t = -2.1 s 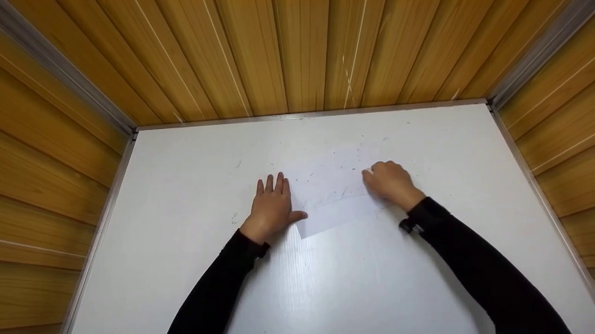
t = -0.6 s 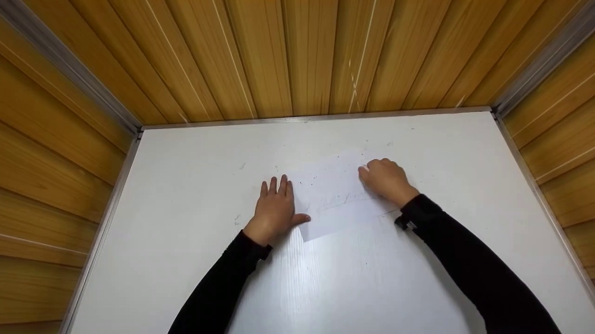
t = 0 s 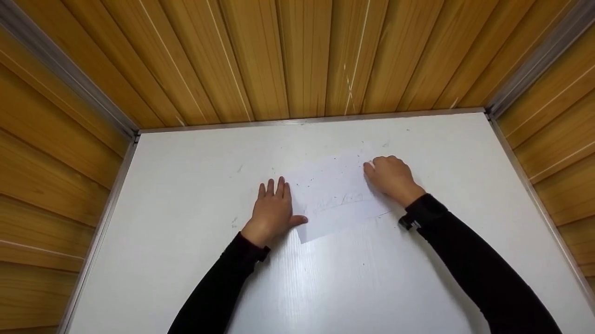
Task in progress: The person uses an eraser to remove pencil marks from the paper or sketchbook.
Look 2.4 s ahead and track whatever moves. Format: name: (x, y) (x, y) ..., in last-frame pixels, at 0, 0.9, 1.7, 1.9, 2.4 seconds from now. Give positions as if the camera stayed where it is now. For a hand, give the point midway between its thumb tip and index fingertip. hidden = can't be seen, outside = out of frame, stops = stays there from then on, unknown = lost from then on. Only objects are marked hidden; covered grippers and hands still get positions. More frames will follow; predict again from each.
small white eraser: (371, 163) (324, 176) (368, 167) (331, 177) (324, 175)
right hand: (372, 170) (333, 186) (371, 174) (337, 186) (328, 185)

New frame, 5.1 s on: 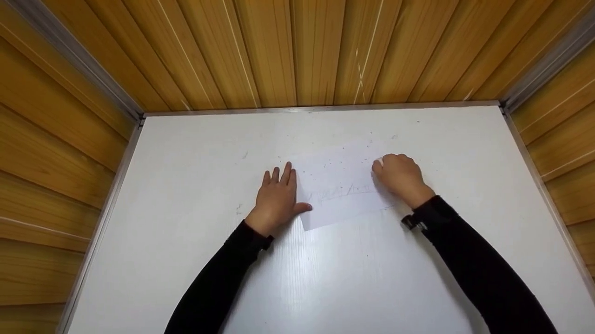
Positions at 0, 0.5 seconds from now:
small white eraser: (379, 161) (305, 179)
right hand: (381, 170) (312, 188)

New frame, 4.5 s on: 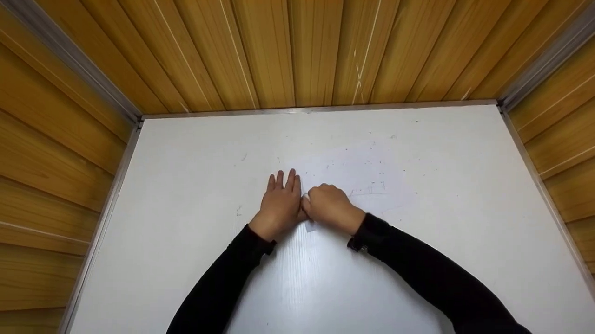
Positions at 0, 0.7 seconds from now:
small white eraser: (306, 196) (396, 179)
right hand: (315, 208) (401, 190)

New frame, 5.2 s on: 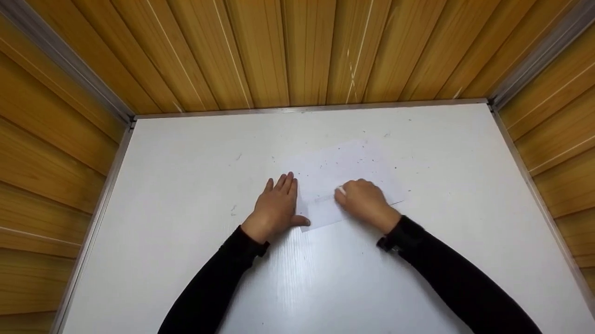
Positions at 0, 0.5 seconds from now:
small white eraser: (341, 189) (386, 178)
right hand: (347, 196) (387, 188)

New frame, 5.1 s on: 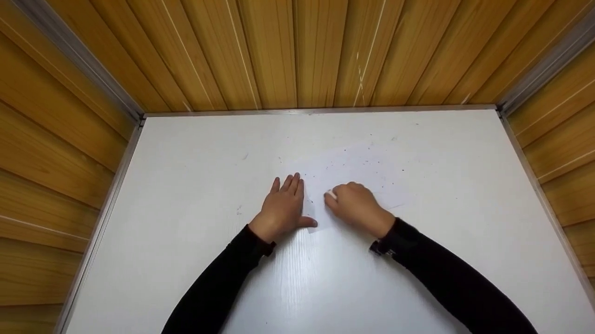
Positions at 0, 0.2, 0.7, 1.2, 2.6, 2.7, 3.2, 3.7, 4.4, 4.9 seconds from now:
small white eraser: (331, 193) (311, 204) (393, 185) (361, 194) (390, 183) (377, 185) (320, 204) (402, 188) (318, 207) (369, 194)
right hand: (337, 204) (319, 214) (394, 196) (367, 206) (395, 196) (381, 199) (329, 215) (403, 196) (328, 217) (374, 205)

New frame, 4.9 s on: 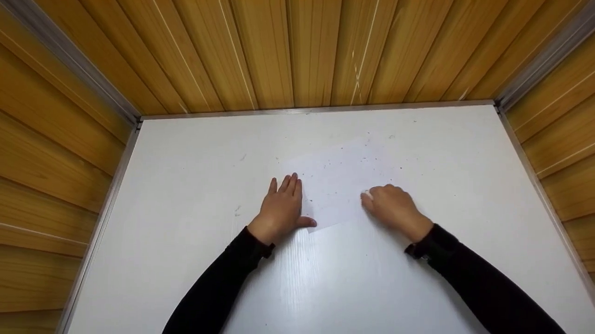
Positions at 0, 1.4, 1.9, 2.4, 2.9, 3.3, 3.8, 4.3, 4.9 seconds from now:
small white eraser: (367, 193) (331, 196) (389, 181) (324, 194) (359, 183) (403, 174) (319, 199) (346, 190) (378, 180)
right hand: (373, 203) (339, 205) (393, 189) (332, 205) (365, 192) (406, 183) (327, 209) unknown

